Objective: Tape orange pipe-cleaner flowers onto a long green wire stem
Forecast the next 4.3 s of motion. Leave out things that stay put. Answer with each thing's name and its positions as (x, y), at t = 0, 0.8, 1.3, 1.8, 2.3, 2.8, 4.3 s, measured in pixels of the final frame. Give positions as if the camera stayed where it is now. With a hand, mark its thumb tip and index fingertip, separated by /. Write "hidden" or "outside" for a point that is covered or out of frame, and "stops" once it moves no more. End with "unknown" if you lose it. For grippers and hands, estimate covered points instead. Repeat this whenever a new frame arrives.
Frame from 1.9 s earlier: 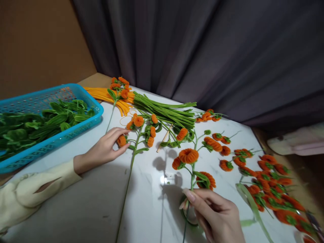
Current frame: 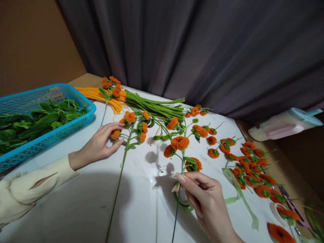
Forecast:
left hand: (122, 140)/(123, 130) (133, 118)/(133, 115) (132, 116)/(133, 111) (133, 117)/(133, 113) (129, 117)/(127, 113) (134, 131)/(135, 128) (184, 174)/(180, 178)
right hand: (178, 173)/(177, 188) (176, 175)/(175, 189) (175, 175)/(175, 190) (174, 176)/(174, 190) (174, 177)/(173, 191) (173, 176)/(172, 192) (173, 184)/(170, 195)

